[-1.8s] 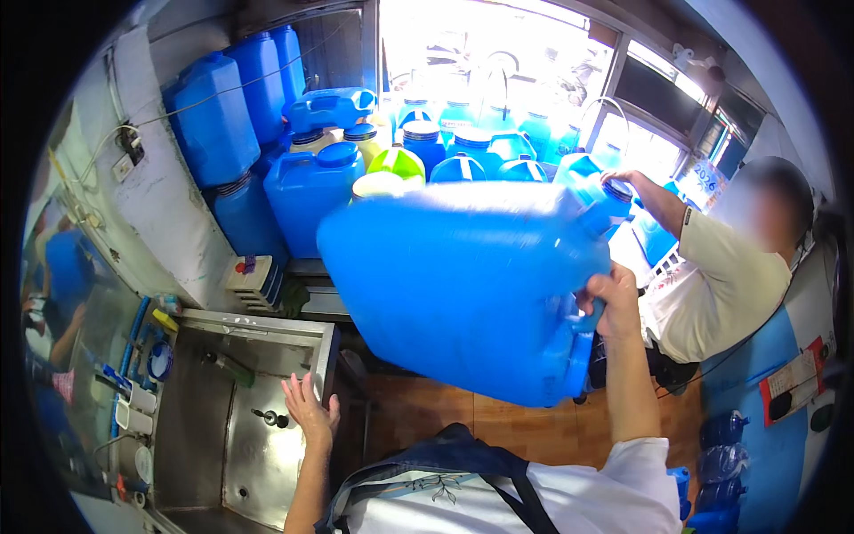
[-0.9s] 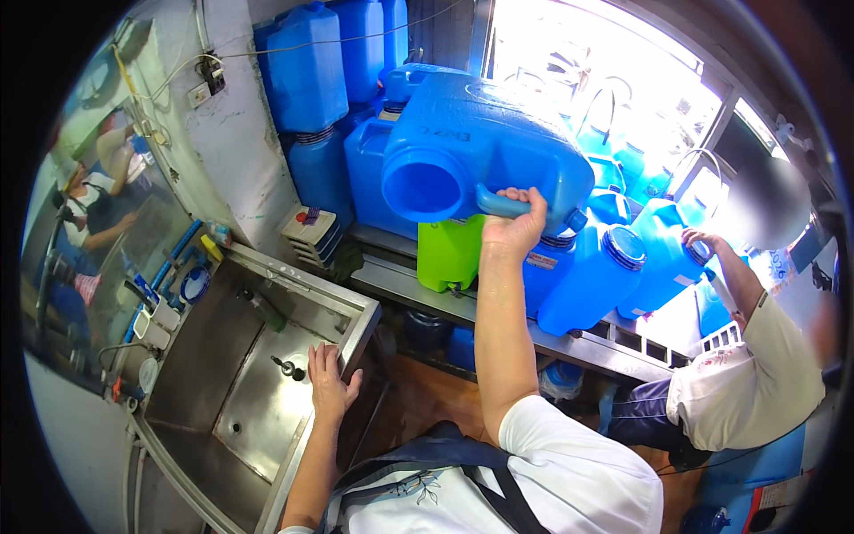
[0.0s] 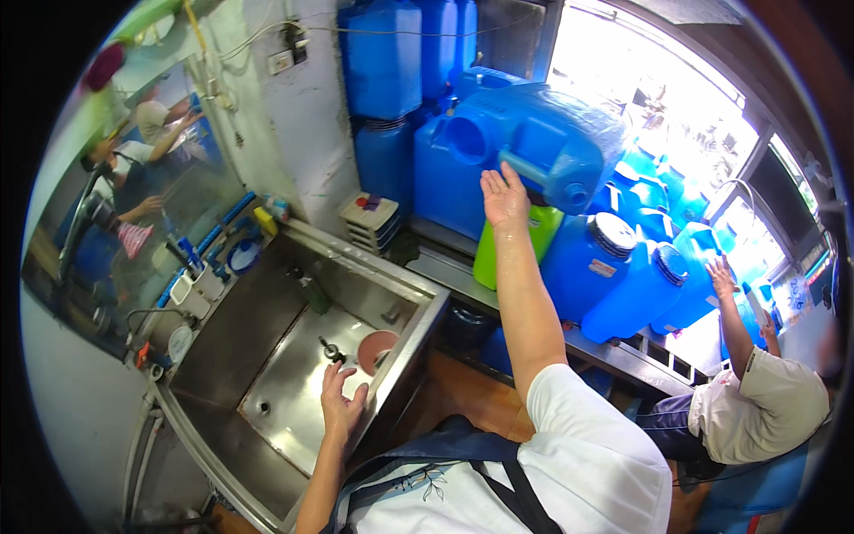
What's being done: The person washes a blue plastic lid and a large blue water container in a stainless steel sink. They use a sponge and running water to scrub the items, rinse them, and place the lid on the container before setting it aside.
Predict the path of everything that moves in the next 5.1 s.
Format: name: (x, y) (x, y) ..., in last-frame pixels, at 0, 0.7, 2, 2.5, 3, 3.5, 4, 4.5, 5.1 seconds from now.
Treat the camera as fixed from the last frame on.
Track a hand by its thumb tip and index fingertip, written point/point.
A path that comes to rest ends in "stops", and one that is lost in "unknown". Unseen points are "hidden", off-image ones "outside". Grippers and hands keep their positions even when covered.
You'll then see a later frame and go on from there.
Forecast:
round blue plastic lid: (243, 254) (243, 254) (307, 375) (308, 376) (314, 381) (301, 391) (300, 405) (308, 403) (314, 419)
small metal knife: (347, 259) (347, 259) (347, 259) (332, 295) (317, 338) (323, 356) (328, 373) (295, 365) hidden
left hand: (364, 388)/(353, 371) (285, 412)/(277, 402) (291, 373)/(293, 361) (300, 375)/(297, 365) (307, 379)/(307, 370) (301, 389)/(299, 384) (300, 402)/(297, 399) (306, 403)/(302, 396) (305, 416)/(302, 402)
right hand: (506, 164)/(500, 162) (263, 316)/(261, 284) (356, 271)/(345, 253) (328, 322)/(320, 320) (319, 361)/(306, 353) (310, 375)/(302, 366) (301, 383)/(301, 383) (301, 376)/(306, 377) (290, 372)/(285, 366)

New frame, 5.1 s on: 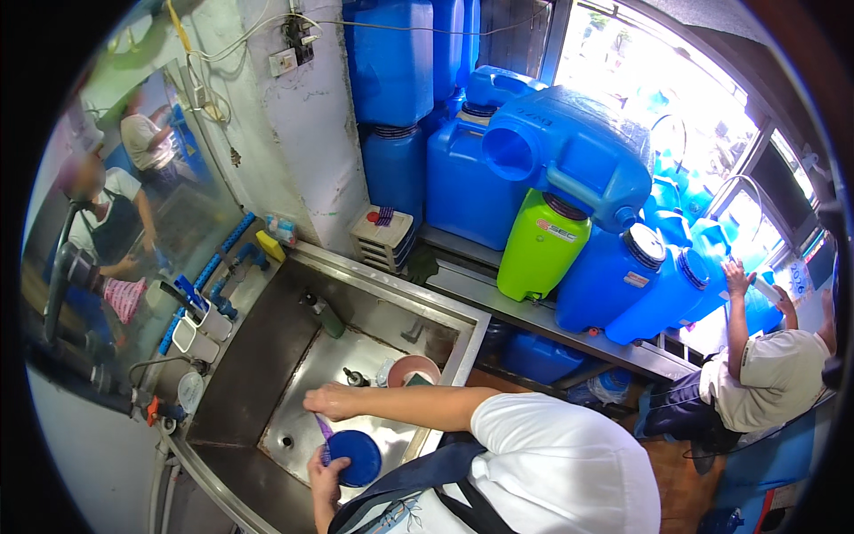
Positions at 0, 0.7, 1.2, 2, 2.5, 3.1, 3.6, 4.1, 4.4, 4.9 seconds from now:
round blue plastic lid: (352, 458) (318, 451) (304, 357) (353, 412) (358, 384) (339, 400) (316, 417) (316, 428) (313, 430) (312, 435)
yellow and green sponge: (418, 380) (418, 380) (418, 380) (418, 380) (418, 380) (388, 396) (356, 412) (278, 414) (265, 426) (261, 432)
purple plastic seal strip: (324, 430) (274, 477) (357, 484) stops
small metal knife: hidden hidden (323, 368) (342, 274) (330, 281) (330, 281) (330, 281) hidden hidden hidden
left hand: (347, 461)/(341, 445) (268, 464)/(288, 459) (335, 458)/(293, 434) (339, 406)/(344, 405) (344, 377)/(352, 375) (304, 404)/(318, 392) (285, 426)/(298, 411) (283, 432)/(294, 420) (279, 433)/(291, 423) (276, 435)/(288, 423)
right hand: (321, 414)/(315, 408) (323, 446)/(302, 427) (320, 352)/(325, 352) (362, 283)/(362, 280) (403, 374)/(405, 373) (418, 404)/(420, 398) (368, 409)/(347, 414) (286, 414)/(283, 404) (272, 418)/(263, 412) (274, 424)/(260, 416)

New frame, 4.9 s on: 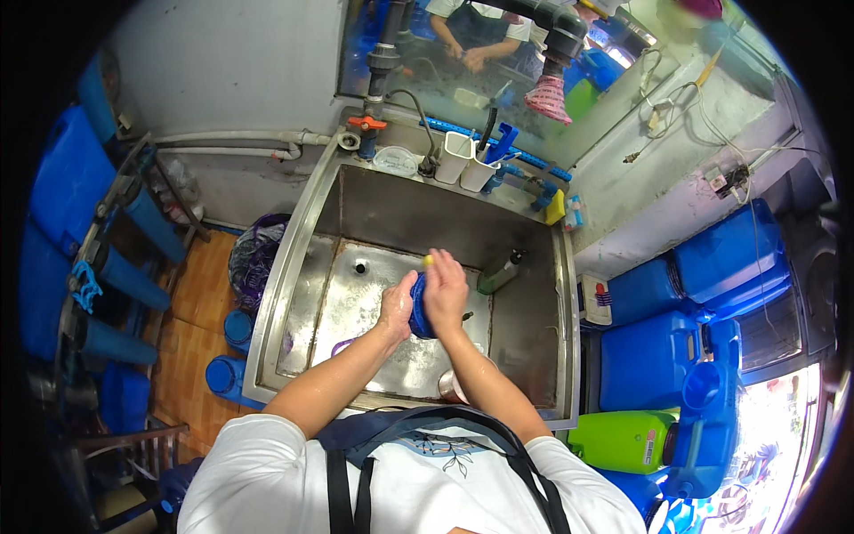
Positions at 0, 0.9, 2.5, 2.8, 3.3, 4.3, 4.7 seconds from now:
round blue plastic lid: (420, 307) (415, 305) (399, 322) (409, 313) (405, 319) (418, 316) (415, 280)
translucent round inner lid: hidden (415, 305) (407, 329) (432, 275) (426, 284) (419, 314) (416, 284)
yellow and green sponge: (430, 262) (442, 294) (435, 329) (446, 301) (440, 294) (429, 282) (453, 299)
left hand: (408, 270)/(422, 279) (406, 284)/(404, 289) (399, 299)/(385, 315) (394, 297)/(395, 274) (398, 285)/(408, 285) (408, 291)/(410, 282) (406, 270)/(401, 260)
right hand: (427, 268)/(429, 251) (427, 301)/(439, 301) (432, 335)/(427, 309) (441, 314)/(439, 291) (424, 321)/(417, 309) (429, 294)/(427, 284) (446, 305)/(451, 294)

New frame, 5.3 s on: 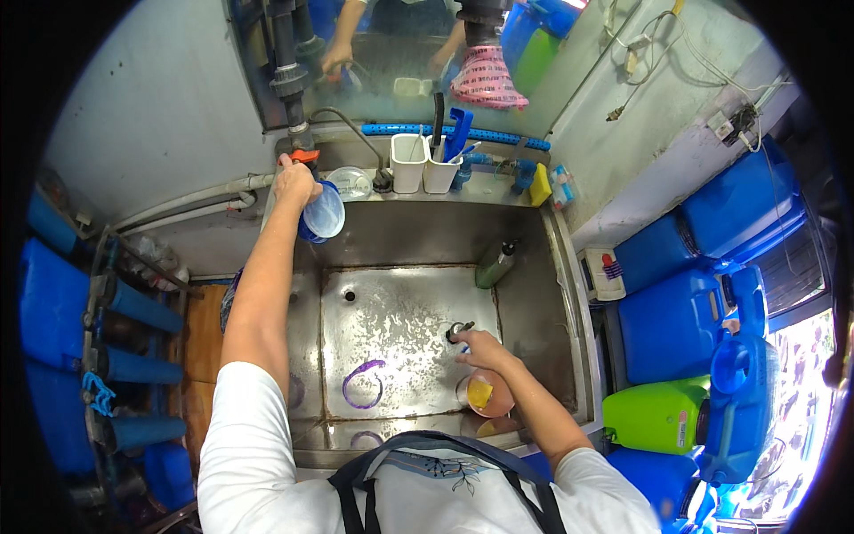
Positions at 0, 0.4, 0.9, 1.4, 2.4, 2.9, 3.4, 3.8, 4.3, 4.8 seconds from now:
round blue plastic lid: (319, 215) (421, 290) (414, 283) (357, 289) (424, 293) (431, 289) (424, 292) (409, 275) (355, 258) (343, 267)
translucent round inner lid: (323, 211) (426, 302) (420, 292) (413, 281) (397, 290) (428, 272) (448, 282) (496, 284) (415, 277) (422, 245)
left hand: (311, 188)/(307, 182) (424, 290)/(413, 264) (435, 314)/(400, 257) (343, 282)/(357, 271) (409, 269)/(419, 271) (421, 286)/(419, 262) (409, 293)/(411, 273) (395, 280)/(399, 262) (340, 275)/(350, 249) (331, 282)/(334, 255)
right hand: (457, 361)/(453, 340) (446, 269)/(425, 275) (444, 269)/(407, 269) (407, 300)/(413, 258) (427, 295)/(424, 283) (449, 276)/(445, 264) (442, 264)/(442, 258) (523, 265)/(485, 265) (428, 258)/(404, 262) (413, 253)/(424, 216)

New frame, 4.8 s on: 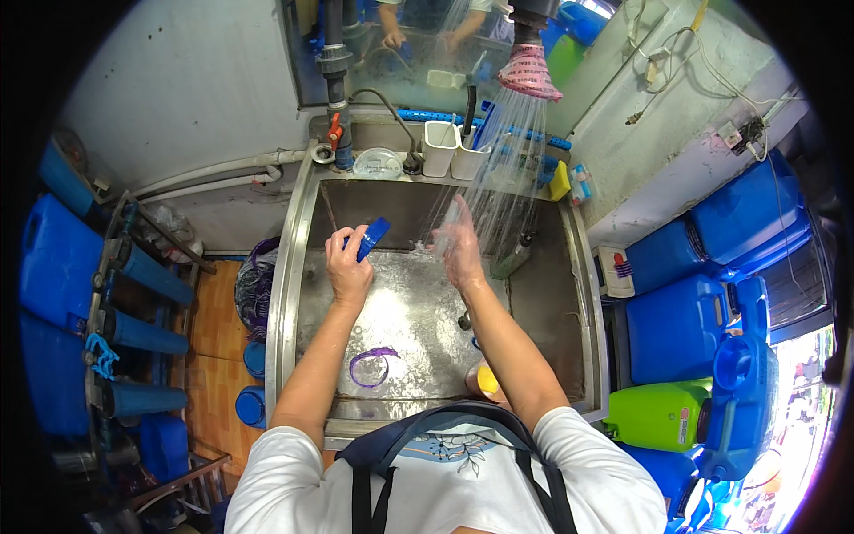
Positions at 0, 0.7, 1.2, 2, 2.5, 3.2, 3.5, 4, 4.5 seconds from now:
round blue plastic lid: (371, 239) (457, 260) (451, 253) (483, 227) (517, 302) (490, 315) (489, 318) (488, 313) (460, 268)
translucent round inner lid: (450, 224) (536, 226) (526, 224) (511, 219) (537, 296) (510, 306) (507, 309) (507, 305) (481, 263)
small blue cap: hidden hidden (410, 260) (446, 251) (467, 207) (466, 215) stops
left hand: (358, 253)/(364, 227) (433, 237)/(448, 239) (403, 241)/(416, 239) (437, 231)/(454, 242) (462, 207)/(468, 205) (465, 212)/(471, 208) (470, 212)/(472, 210) (472, 216)/(477, 205) (485, 192)/(484, 195)
right hand: (441, 230)/(453, 198) (521, 230)/(537, 194) (467, 244)/(445, 225) (475, 243)/(522, 187) (514, 300)/(539, 276) (484, 318)/(508, 287) (482, 321)/(506, 289) (490, 310)/(509, 286) (449, 280)/(509, 244)

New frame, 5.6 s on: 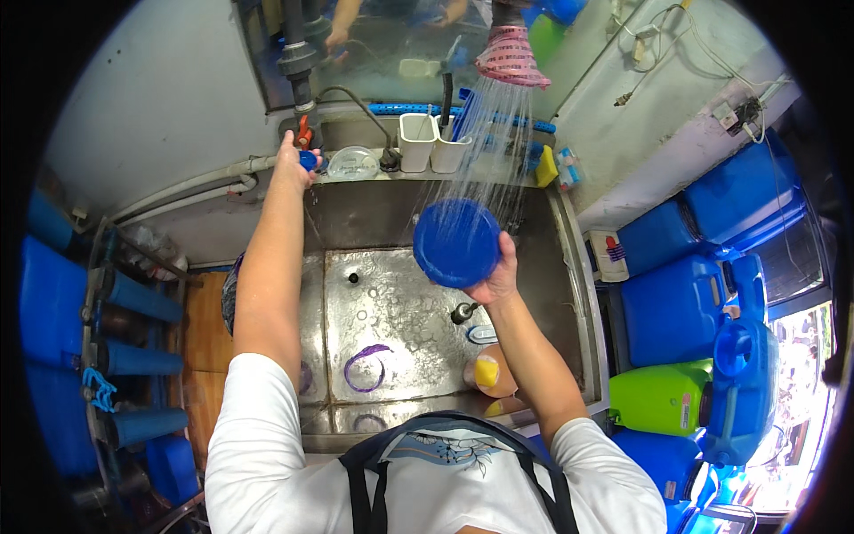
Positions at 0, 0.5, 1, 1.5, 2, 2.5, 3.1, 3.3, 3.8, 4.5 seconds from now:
round blue plastic lid: (456, 243) (476, 272) (451, 284) (474, 298) (474, 306) (470, 309) (473, 307) (474, 306) (479, 307) (475, 300)
small blue cap: (308, 160) hidden hidden hidden hidden (499, 161) hidden hidden hidden hidden
metal valve lever: hidden hidden (526, 133) (526, 133) (526, 133) (511, 146) (508, 130) (528, 128) (515, 126) (524, 127)
left hand: (290, 129)/(312, 147) (347, 165)/(326, 157) (450, 326)/(442, 247) (469, 338)/(475, 266) (518, 195)/(510, 162) (507, 139)/(497, 132) (525, 137)/(509, 127) (541, 145)/(529, 127) (524, 138)/(517, 126) (529, 139)/(528, 132)
right hand: (503, 232)/(456, 217) (519, 267)/(475, 251) (508, 276)/(487, 280) (508, 282)/(472, 280) (478, 310)/(470, 301) (474, 314)/(469, 305) (475, 314)/(471, 305) (478, 310)/(472, 299) (475, 324)/(461, 299) (478, 309)/(487, 284)

